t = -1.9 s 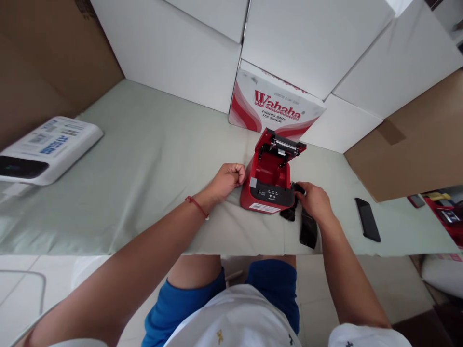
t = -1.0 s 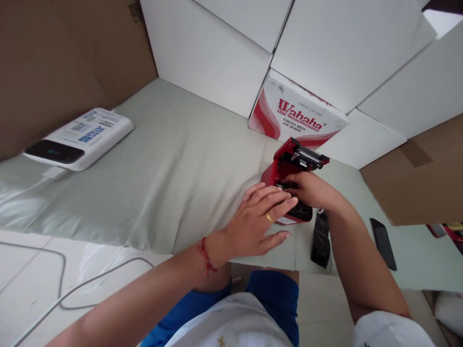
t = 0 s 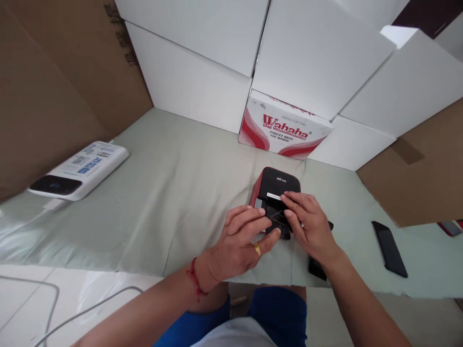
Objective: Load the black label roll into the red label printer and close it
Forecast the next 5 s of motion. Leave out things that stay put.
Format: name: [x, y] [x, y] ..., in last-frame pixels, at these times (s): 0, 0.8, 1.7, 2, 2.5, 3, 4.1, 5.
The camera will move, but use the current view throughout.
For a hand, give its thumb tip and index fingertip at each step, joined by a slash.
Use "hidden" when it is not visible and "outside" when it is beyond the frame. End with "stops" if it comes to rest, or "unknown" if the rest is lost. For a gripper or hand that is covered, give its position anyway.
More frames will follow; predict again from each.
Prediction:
black label roll: [278, 220] [279, 213] [273, 216] [275, 215] [278, 219] [282, 207] [287, 189] [294, 244]
left hand: [267, 235]/[281, 237] [256, 207]/[264, 194] [250, 165]/[255, 151] [264, 131]/[283, 148] [260, 185]/[270, 197] [256, 190]/[267, 200] [253, 180]/[257, 172] [241, 193]/[237, 191]
right hand: [288, 207]/[277, 195] [296, 213]/[280, 200] [280, 232]/[275, 216] [279, 240]/[273, 227] [285, 259]/[274, 240] [311, 224]/[294, 206] [301, 184]/[297, 186] [312, 251]/[303, 238]

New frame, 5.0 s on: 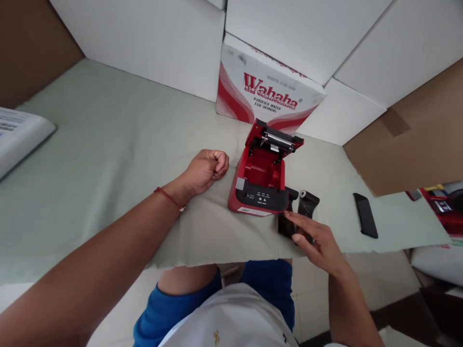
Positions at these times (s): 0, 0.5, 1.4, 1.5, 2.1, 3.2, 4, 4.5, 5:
black label roll: [307, 205] [304, 210] [266, 197] [268, 197] [263, 200] [269, 198] [261, 204] [261, 186] [290, 160]
left hand: [222, 173]/[216, 171] [223, 172]/[221, 170] [224, 172]/[227, 172] [224, 172]/[227, 172] [228, 145]/[234, 144] [241, 172]/[257, 176] [244, 186]/[244, 136] [243, 188]/[243, 140] [221, 170]/[220, 165]
right hand: [298, 228]/[290, 216] [306, 196]/[305, 193] [258, 174]/[262, 181] [257, 176]/[262, 183] [268, 222]/[270, 189] [290, 197]/[272, 182] [263, 212]/[262, 198] [273, 201]/[265, 194] [335, 143]/[333, 142]

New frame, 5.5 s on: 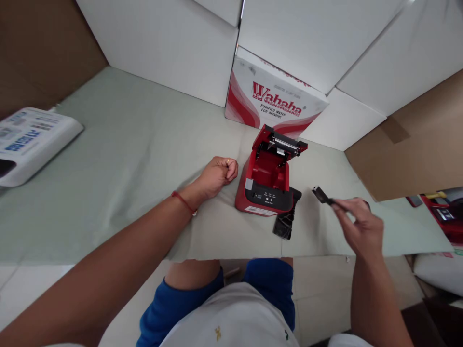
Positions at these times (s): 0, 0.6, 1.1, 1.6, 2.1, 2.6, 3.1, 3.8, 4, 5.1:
black label roll: [287, 217] [293, 199] [278, 208] [265, 180] [263, 193] [266, 198] [272, 193] [266, 202] [266, 203] [299, 167]
black label roll: [322, 197] [297, 231] stops
left hand: [230, 179]/[228, 179] [229, 179]/[230, 177] [231, 177]/[234, 175] [254, 188]/[259, 178] [262, 214]/[273, 209] [264, 213]/[275, 209] [248, 174]/[264, 164] [252, 187]/[252, 139] [252, 186]/[254, 140] [230, 167]/[226, 164]
right hand: [340, 200]/[338, 194] [293, 193]/[288, 186] [289, 191]/[280, 184] [267, 179]/[262, 181] [285, 143]/[283, 134] [278, 189]/[269, 178] [284, 187]/[269, 181] [271, 210]/[267, 193] [276, 211]/[269, 200] [352, 158]/[350, 169]

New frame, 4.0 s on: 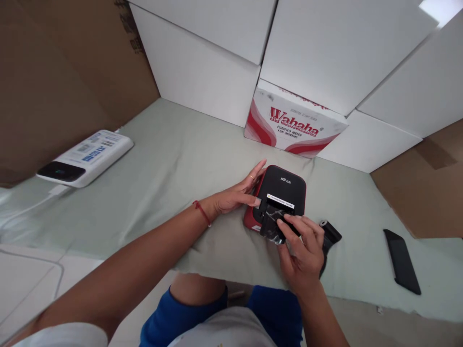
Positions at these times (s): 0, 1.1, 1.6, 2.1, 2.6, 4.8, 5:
black label roll: [273, 226] [310, 191] [324, 214] [298, 234] stops
black label roll: [329, 239] [329, 239] [329, 239] [319, 248] [349, 272] [285, 221] [285, 221]
left hand: [261, 206]/[267, 159] [242, 183]/[239, 180] [243, 187]/[237, 187] [260, 167]/[259, 163] [280, 166]/[278, 161] [251, 211]/[260, 177] [251, 206]/[262, 180]
right hand: [284, 235]/[277, 223] [370, 188]/[369, 199] [337, 227]/[334, 220] [334, 228]/[333, 224] [353, 265]/[337, 245] unknown

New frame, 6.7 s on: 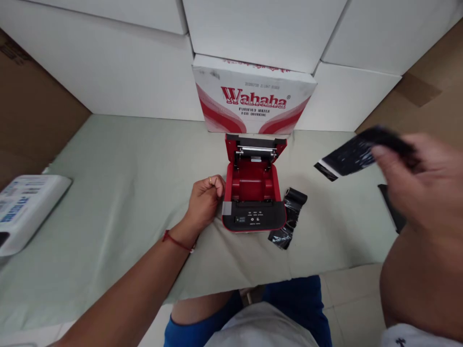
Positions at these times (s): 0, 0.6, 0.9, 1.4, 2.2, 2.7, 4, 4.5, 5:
black label roll: [289, 216] [286, 209] [278, 250] [246, 211] [249, 210] [251, 217] [248, 212] [254, 183] [318, 146]
black label roll: [351, 157] [306, 228] stops
left hand: [223, 195]/[220, 197] [223, 194]/[223, 195] [222, 193]/[223, 196] [220, 200]/[223, 192] [244, 238]/[257, 241] [245, 241]/[255, 231] [232, 205]/[222, 152] [223, 188]/[219, 159] [215, 194]/[208, 197]
right hand: [363, 178]/[350, 161] [298, 194]/[295, 191] [313, 228]/[294, 223] [258, 188]/[254, 189] [269, 147]/[258, 136] [284, 199]/[278, 207] [270, 207]/[272, 216] [274, 171]/[271, 177] [337, 175]/[327, 161]

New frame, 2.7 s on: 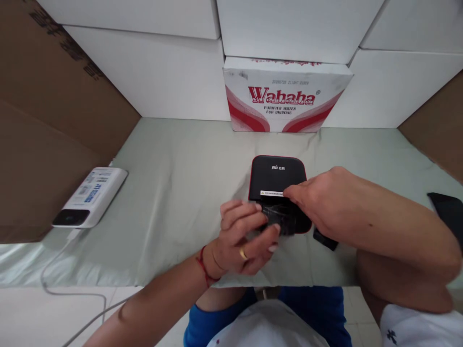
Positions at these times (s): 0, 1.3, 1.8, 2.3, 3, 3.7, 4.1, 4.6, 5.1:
black label roll: [279, 219] [273, 212] [282, 182] [356, 146] [309, 240] stops
black label roll: [326, 239] [326, 239] [326, 239] [326, 239] [326, 239] [324, 220] [286, 214] [279, 220] [282, 236]
left hand: [268, 241]/[279, 232] [256, 204]/[247, 151] [247, 186]/[244, 157] [239, 192]/[232, 193] [244, 171]/[241, 172] [242, 166]/[238, 176] [245, 234]/[253, 213] [271, 245]/[289, 242] [240, 232]/[241, 196]
right hand: [310, 201]/[302, 210] [295, 210]/[296, 219] [302, 173]/[297, 178] [377, 180]/[364, 164] [360, 200]/[351, 194] [321, 210]/[301, 201] [277, 189]/[279, 194] [287, 144]/[278, 141] [303, 198]/[288, 185]

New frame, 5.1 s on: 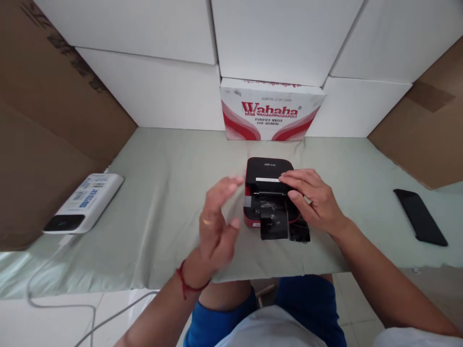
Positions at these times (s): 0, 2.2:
left hand: [239, 219]/[240, 186] [232, 191]/[224, 192]

